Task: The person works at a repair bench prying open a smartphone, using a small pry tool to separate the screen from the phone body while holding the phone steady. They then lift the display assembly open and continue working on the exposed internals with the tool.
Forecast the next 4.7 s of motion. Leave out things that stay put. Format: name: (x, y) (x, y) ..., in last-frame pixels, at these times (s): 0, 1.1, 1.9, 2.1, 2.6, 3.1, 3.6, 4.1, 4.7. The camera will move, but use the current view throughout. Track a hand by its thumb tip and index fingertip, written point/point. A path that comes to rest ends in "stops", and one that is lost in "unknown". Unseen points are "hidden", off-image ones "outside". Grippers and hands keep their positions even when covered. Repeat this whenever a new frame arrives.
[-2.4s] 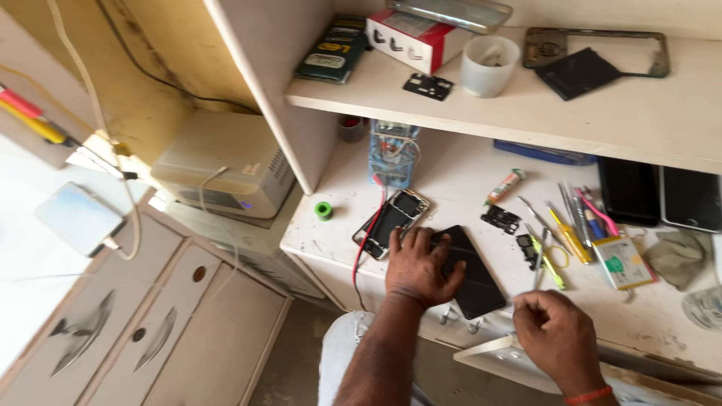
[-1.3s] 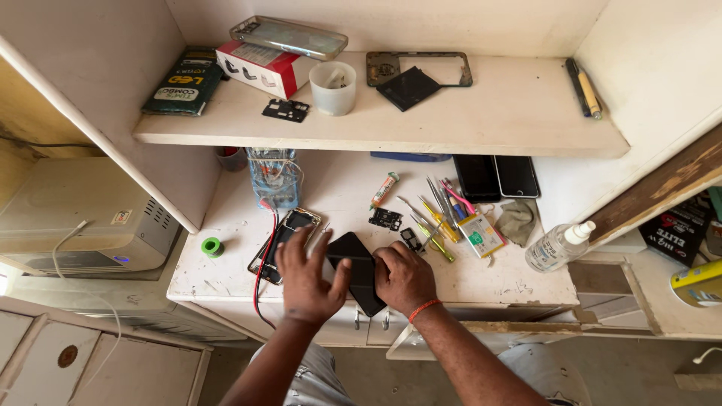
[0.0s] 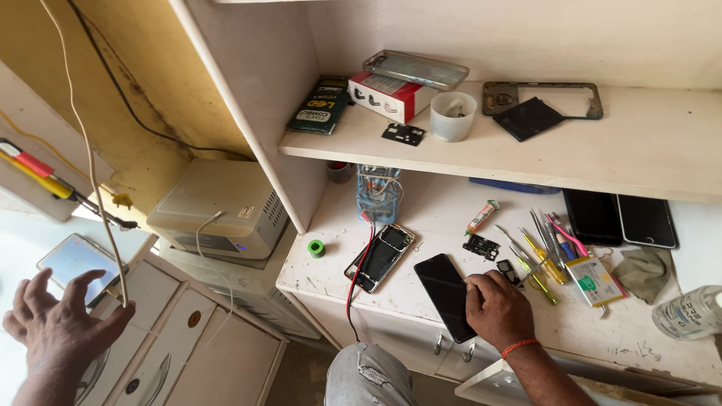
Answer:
black smartphone: (447, 297) (359, 359) (306, 353) (304, 354) (289, 344) (344, 330) (425, 329) (445, 330) (444, 325)
small metal pry tool: hidden hidden hidden hidden hidden (364, 312) (425, 283) (443, 285) (454, 298)
left hand: (138, 308)/(102, 267) (26, 383)/outside (292, 349)/(290, 316) (295, 339)/(289, 306) (280, 332)/(273, 301) (328, 322)/(322, 290) (406, 324)/(394, 286) (424, 327)/(412, 289) (425, 319)/(413, 287)
right hand: (472, 287)/(468, 283) (385, 352)/(383, 347) (333, 341)/(331, 339) (324, 341)/(323, 339) (308, 332)/(307, 330) (366, 314)/(364, 306) (428, 288)/(429, 283) (446, 286)/(445, 284) (461, 300)/(456, 300)

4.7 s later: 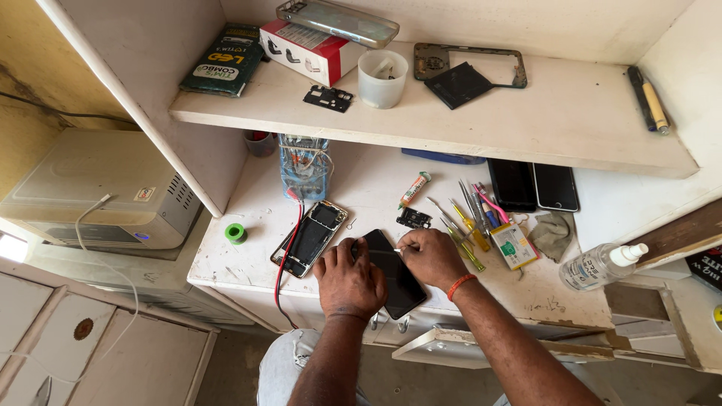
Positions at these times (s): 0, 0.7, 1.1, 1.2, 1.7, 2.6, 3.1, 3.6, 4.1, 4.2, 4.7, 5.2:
black smartphone: (390, 273) (397, 275) (394, 276) (393, 275) (399, 274) (400, 259) (406, 254) (405, 248) (401, 243) (399, 242) (397, 231) (393, 227)
small metal pry tool: (398, 249) (395, 237) (392, 238) (393, 238) (406, 247) (421, 256) (437, 273) (442, 280) (439, 283) (436, 281) (410, 276) (421, 247)
left hand: (374, 270)/(362, 241) (380, 273)/(366, 242) (377, 273)/(363, 242) (376, 271)/(363, 242) (380, 265)/(369, 240) (381, 249)/(371, 226) (385, 245)/(377, 223) (385, 238)/(377, 217) (381, 233)/(373, 212) (379, 231)/(371, 210) (379, 225)/(366, 200) (380, 230)/(371, 190)
right hand: (404, 250)/(400, 250) (399, 239)/(398, 238) (397, 241)/(395, 240) (396, 242)/(394, 241) (410, 248)/(404, 248) (424, 256)/(420, 254) (443, 275)/(439, 272) (447, 280)/(442, 276) (443, 285)/(437, 280) (440, 284)/(434, 277) (414, 287)/(416, 283) (425, 253)/(425, 251)

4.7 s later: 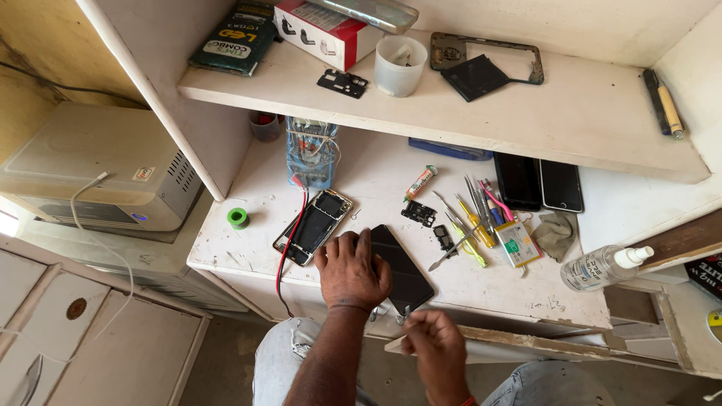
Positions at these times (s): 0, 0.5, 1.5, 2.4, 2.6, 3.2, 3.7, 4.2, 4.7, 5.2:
black smartphone: (396, 270) (392, 264) (375, 264) (364, 271) (361, 269) (359, 273) (357, 272) (352, 270) (352, 267) (350, 264)
small metal pry tool: (406, 312) (420, 284) (419, 262) (407, 265) (410, 264) (405, 265) (402, 263) (395, 277) (393, 286) (393, 289)
left hand: (377, 261)/(365, 234) (378, 266)/(370, 223) (399, 294)/(369, 238) (393, 304)/(362, 244) (390, 298)/(357, 243) (390, 300)/(355, 249) (387, 299)/(352, 248) (382, 298)/(348, 247) stops
right hand: (410, 324)/(412, 320) (424, 291)/(424, 288) (424, 268)/(424, 264) (412, 270)/(409, 262) (415, 270)/(414, 265) (410, 269)/(409, 265) (407, 267)/(404, 263) (397, 278)/(397, 274) (396, 290)/(395, 284) (398, 293)/(395, 288)

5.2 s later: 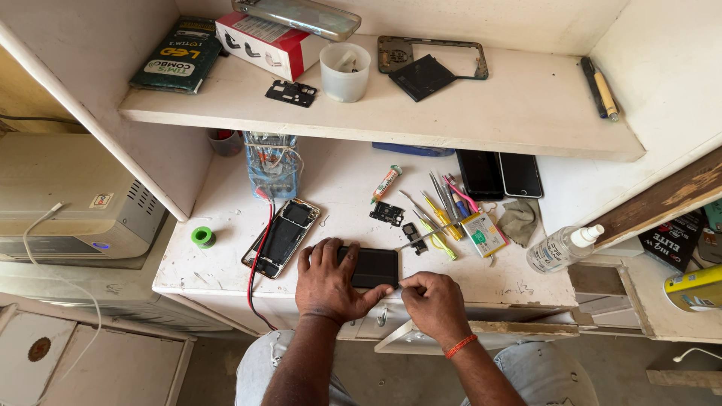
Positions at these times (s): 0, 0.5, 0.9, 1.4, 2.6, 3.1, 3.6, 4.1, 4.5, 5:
small metal pry tool: (402, 286) (409, 271) (399, 255) (396, 264) (392, 289) (396, 282) (399, 270) (395, 260) stops
right hand: (407, 290)/(403, 286) (413, 273)/(411, 271) (405, 257)/(402, 254) (402, 263)/(396, 261) (401, 290)/(395, 287) (402, 275)/(398, 274) (403, 269)/(404, 265) (401, 260)/(401, 257) stops

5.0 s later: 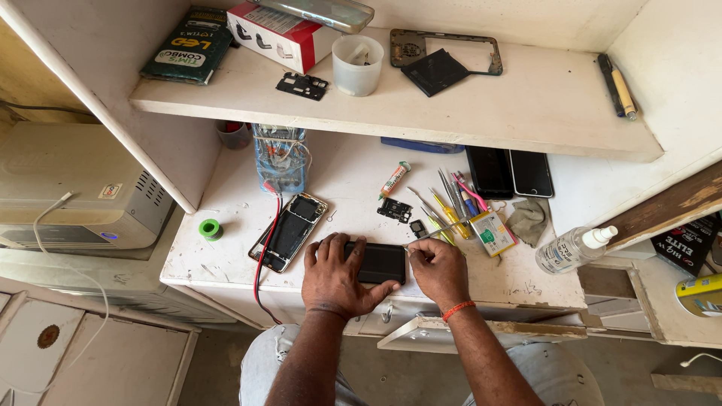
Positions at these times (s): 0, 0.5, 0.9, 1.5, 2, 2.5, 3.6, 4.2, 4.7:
black smartphone: (363, 262) (369, 263) (374, 264) (377, 265) (374, 266) (371, 266) (355, 251) (350, 253) (358, 272)
small metal pry tool: (407, 250) (411, 259) (416, 271) (420, 287) (415, 293) (426, 265) hidden hidden hidden
left hand: (400, 288)/(359, 239) (406, 290)/(365, 241) (411, 289)/(370, 241) (414, 291)/(372, 242) (409, 292)/(368, 243) (404, 287)/(363, 241) (380, 261)/(339, 235) (357, 277)/(328, 246) (363, 269)/(338, 232)
right hand: (414, 251)/(411, 249) (416, 261)/(413, 258) (422, 270)/(418, 268) (425, 290)/(423, 286) (419, 295)/(418, 291) (426, 266)/(426, 261) (413, 264)/(409, 246) (408, 263)/(403, 252) (408, 260)/(404, 245)

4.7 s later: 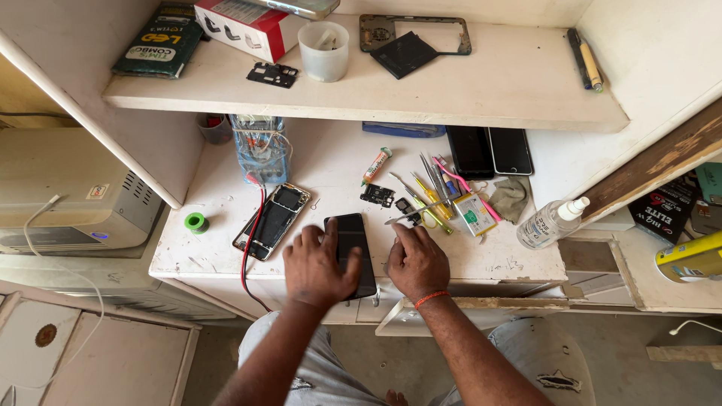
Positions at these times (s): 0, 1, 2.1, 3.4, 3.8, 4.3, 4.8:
black smartphone: (351, 256) (362, 257) (368, 259) (366, 258) (361, 255) (354, 256) (350, 257)
small metal pry tool: hidden (365, 213) (371, 216) (369, 221) (370, 233) (375, 256) (380, 274)
left hand: (356, 252)/(330, 218) (350, 269)/(350, 226) (355, 271)/(354, 228) (352, 270)/(352, 226) (347, 267)/(346, 224) (339, 267)/(338, 225) (335, 267)/(334, 225)
right hand: (400, 242)/(395, 228) (370, 216)/(367, 214) (374, 219)/(373, 215) (373, 223)/(370, 220) (377, 235)/(371, 232) (376, 254)/(375, 252) (384, 274)/(382, 272)

